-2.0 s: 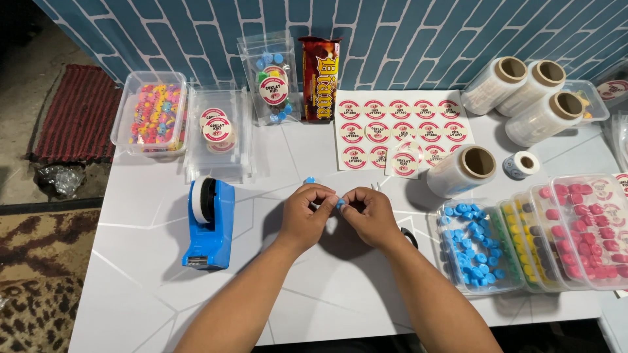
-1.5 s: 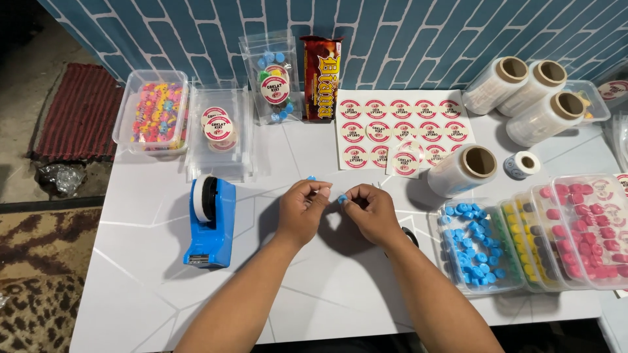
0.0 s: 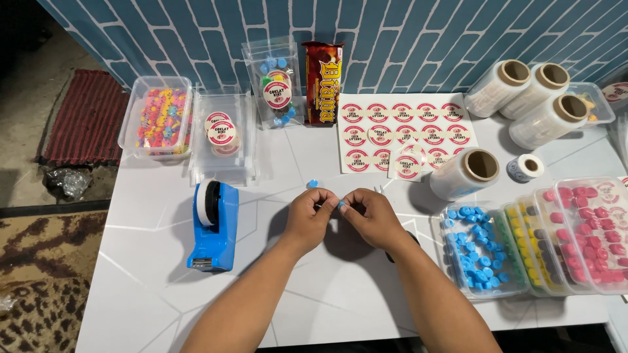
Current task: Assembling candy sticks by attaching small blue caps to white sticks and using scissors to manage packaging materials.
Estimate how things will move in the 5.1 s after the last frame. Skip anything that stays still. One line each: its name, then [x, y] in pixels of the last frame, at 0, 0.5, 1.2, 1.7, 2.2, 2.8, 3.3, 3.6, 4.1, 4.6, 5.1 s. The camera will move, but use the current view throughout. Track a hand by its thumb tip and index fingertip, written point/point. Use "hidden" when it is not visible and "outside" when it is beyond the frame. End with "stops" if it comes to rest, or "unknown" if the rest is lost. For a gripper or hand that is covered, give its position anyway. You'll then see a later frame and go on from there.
small blue cap-shaped candy in clear wrap: [341, 204] [346, 202] [354, 197] [358, 197] [353, 194] [343, 206] [337, 200] stops
left hand: [335, 197]/[335, 205] [341, 200]/[339, 204] [349, 214]/[350, 200] [350, 218]/[357, 198] [336, 206]/[338, 176] [341, 204]/[341, 198] [333, 201]/[334, 192] [333, 200]/[337, 194] [334, 198]/[338, 194] [343, 209]/[342, 201] [336, 201]/[337, 189]
right hand: [344, 205]/[345, 211] [346, 203]/[347, 210] [358, 191]/[350, 198] [358, 188]/[356, 199] [357, 187]/[352, 201] [345, 200]/[348, 209] [350, 189]/[339, 205] [341, 200]/[338, 203] [347, 200]/[347, 202] [347, 203]/[349, 205] [342, 207]/[341, 202]

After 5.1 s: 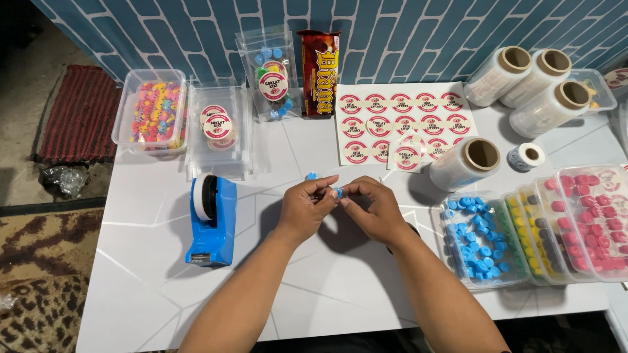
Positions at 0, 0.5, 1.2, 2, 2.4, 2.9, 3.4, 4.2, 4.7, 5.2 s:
small blue cap-shaped candy in clear wrap: [339, 192] [337, 187] [340, 190] [331, 179] [333, 182] [333, 184] [334, 183] [341, 189] hidden hidden
right hand: [341, 200]/[341, 195] [341, 193]/[340, 192] [345, 192]/[345, 194] [340, 196]/[334, 185] [345, 200]/[337, 187] [343, 199]/[335, 188] [351, 198]/[338, 188] [344, 190]/[345, 191] [346, 186]/[346, 191] [334, 194]/[333, 189]

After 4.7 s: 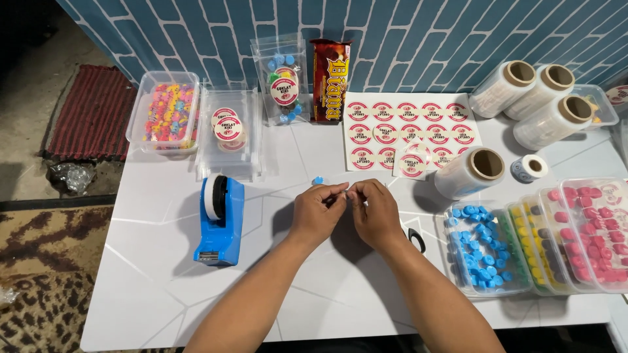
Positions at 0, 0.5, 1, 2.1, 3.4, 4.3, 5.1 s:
left hand: [342, 197]/[344, 190] [341, 187]/[342, 180] [348, 195]/[347, 188] [342, 200]/[336, 181] [345, 199]/[355, 202] [344, 201]/[351, 208] [349, 200]/[349, 205]
right hand: [353, 190]/[353, 195] [341, 197]/[341, 192] [348, 198]/[346, 194] [344, 203]/[340, 192] [347, 206]/[339, 195] [350, 205]/[339, 197] [347, 204]/[337, 192]

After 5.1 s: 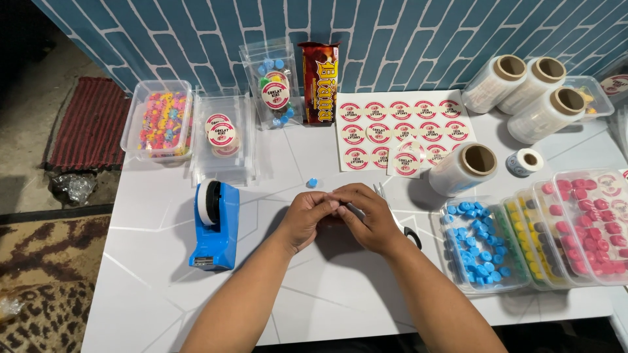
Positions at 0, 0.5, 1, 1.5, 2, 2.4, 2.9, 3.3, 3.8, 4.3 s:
left hand: [342, 201]/[342, 206] [341, 202]/[348, 203] [340, 197]/[349, 203] [337, 196]/[345, 192] [347, 214]/[346, 188] [345, 211]/[350, 198] [345, 209]/[347, 199] [348, 213]/[348, 199] [344, 208]/[347, 195] [342, 204]/[351, 193]
right hand: [339, 205]/[329, 194] [341, 205]/[335, 197] [345, 201]/[343, 186] [339, 199]/[336, 198] [350, 205]/[350, 211] [348, 205]/[348, 212] [347, 204]/[342, 211] [347, 206]/[348, 213] [356, 197]/[349, 208] [351, 196]/[349, 210]

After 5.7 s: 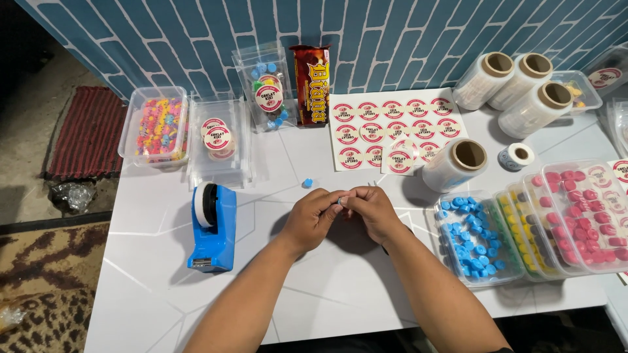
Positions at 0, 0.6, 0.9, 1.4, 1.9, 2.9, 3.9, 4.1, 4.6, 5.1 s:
left hand: [339, 203]/[348, 192] [330, 204]/[337, 190] [335, 203]/[337, 194] [340, 203]/[343, 195] [340, 205]/[345, 194] [185, 261]/[184, 259] [186, 268]/[189, 268] [183, 271]/[186, 271] [193, 274]/[195, 273] [196, 272]/[203, 272]
right hand: [341, 201]/[345, 207] [338, 195]/[337, 201] [340, 195]/[338, 205] [344, 196]/[344, 210] [342, 200]/[346, 211] [352, 194]/[351, 201] [350, 195]/[352, 201] stops

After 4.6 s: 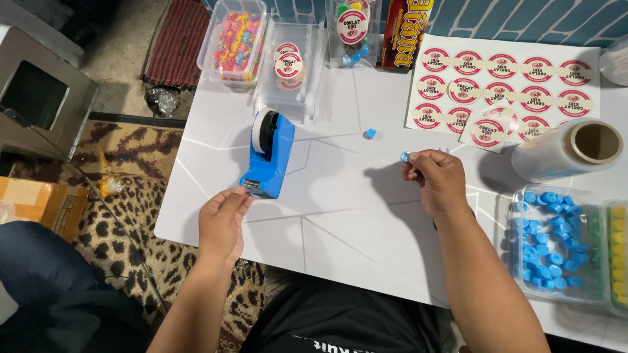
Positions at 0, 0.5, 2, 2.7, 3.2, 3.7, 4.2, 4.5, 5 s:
left hand: [241, 192]/[243, 191] [244, 191]/[250, 192] [375, 145]/[398, 145] [390, 158]/[406, 156] [393, 160]/[403, 155] [403, 163]/[404, 154] [405, 164]/[399, 127] [405, 162]/[411, 150] [401, 156]/[410, 148]

